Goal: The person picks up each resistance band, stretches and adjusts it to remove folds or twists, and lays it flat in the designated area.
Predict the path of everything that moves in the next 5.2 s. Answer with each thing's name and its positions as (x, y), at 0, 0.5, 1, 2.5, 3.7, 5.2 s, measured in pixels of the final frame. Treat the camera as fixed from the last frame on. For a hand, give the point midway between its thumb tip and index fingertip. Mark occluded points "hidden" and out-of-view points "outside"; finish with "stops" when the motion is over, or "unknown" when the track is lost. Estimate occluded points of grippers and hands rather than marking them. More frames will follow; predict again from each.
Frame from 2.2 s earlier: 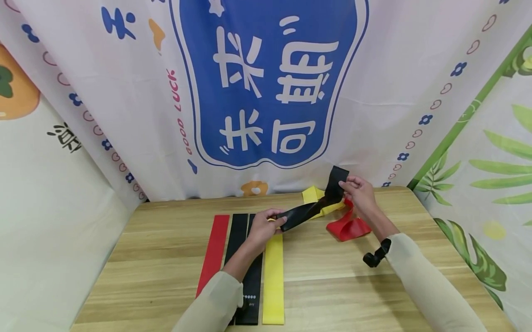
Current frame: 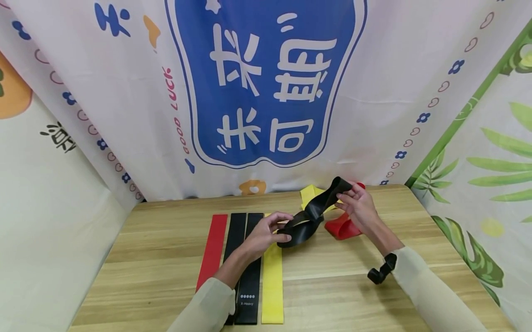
black resistance band: (313, 216) (314, 217) (315, 214) (313, 216) (310, 212) (300, 211)
left hand: (285, 228) (289, 229) (290, 223) (291, 208) (279, 188) (271, 171)
right hand: (332, 188) (331, 188) (329, 189) (321, 193) (313, 210) (309, 234)

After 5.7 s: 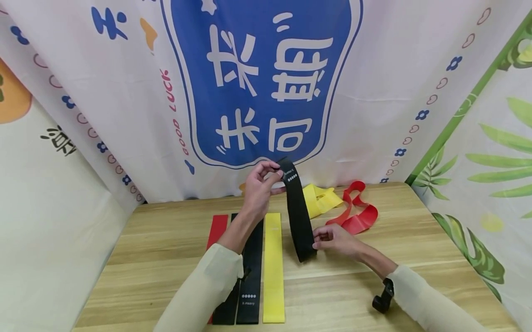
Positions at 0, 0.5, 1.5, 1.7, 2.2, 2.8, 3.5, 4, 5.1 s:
black resistance band: (298, 210) (294, 214) (295, 225) (294, 228) (294, 241) (294, 253) (294, 259) stops
left hand: (272, 170) (266, 170) (268, 181) (269, 183) (276, 196) (279, 208) (281, 213) (279, 215) (284, 210)
right hand: (304, 244) (306, 246) (306, 245) (304, 251) (297, 267) (293, 279) (291, 283) (291, 286) (299, 261)

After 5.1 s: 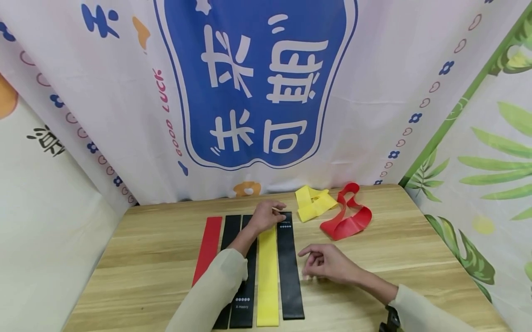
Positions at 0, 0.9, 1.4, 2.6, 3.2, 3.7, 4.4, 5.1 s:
left hand: (279, 212) (293, 208) (297, 209) (301, 214) (295, 211) (291, 212) stops
right hand: (294, 264) (315, 211) (319, 202) stops

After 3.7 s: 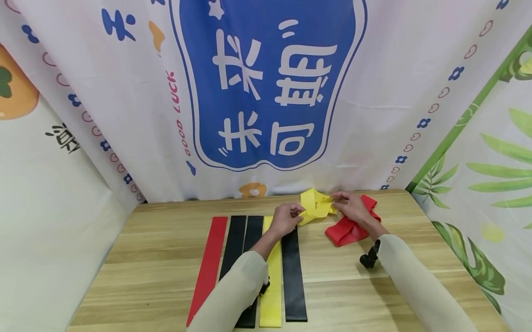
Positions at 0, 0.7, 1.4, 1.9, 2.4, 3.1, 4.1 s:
left hand: (297, 214) (295, 213) (295, 211) (294, 210) (289, 207) (273, 200) (269, 198)
right hand: (323, 200) (322, 203) (323, 203) (326, 203) (331, 199) (343, 194) (345, 198)

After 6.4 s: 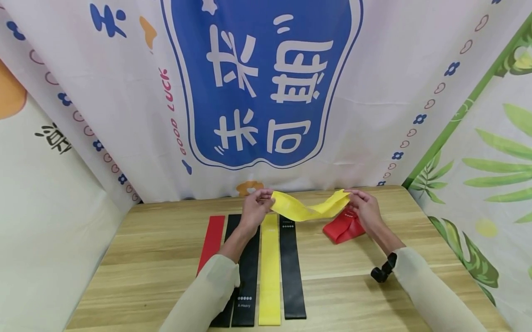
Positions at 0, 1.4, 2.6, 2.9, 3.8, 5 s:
yellow resistance band: (311, 211) (331, 212) stops
left hand: (268, 196) (283, 201) stops
right hand: (339, 192) (362, 199) (364, 204) (367, 205) (369, 204) (372, 203)

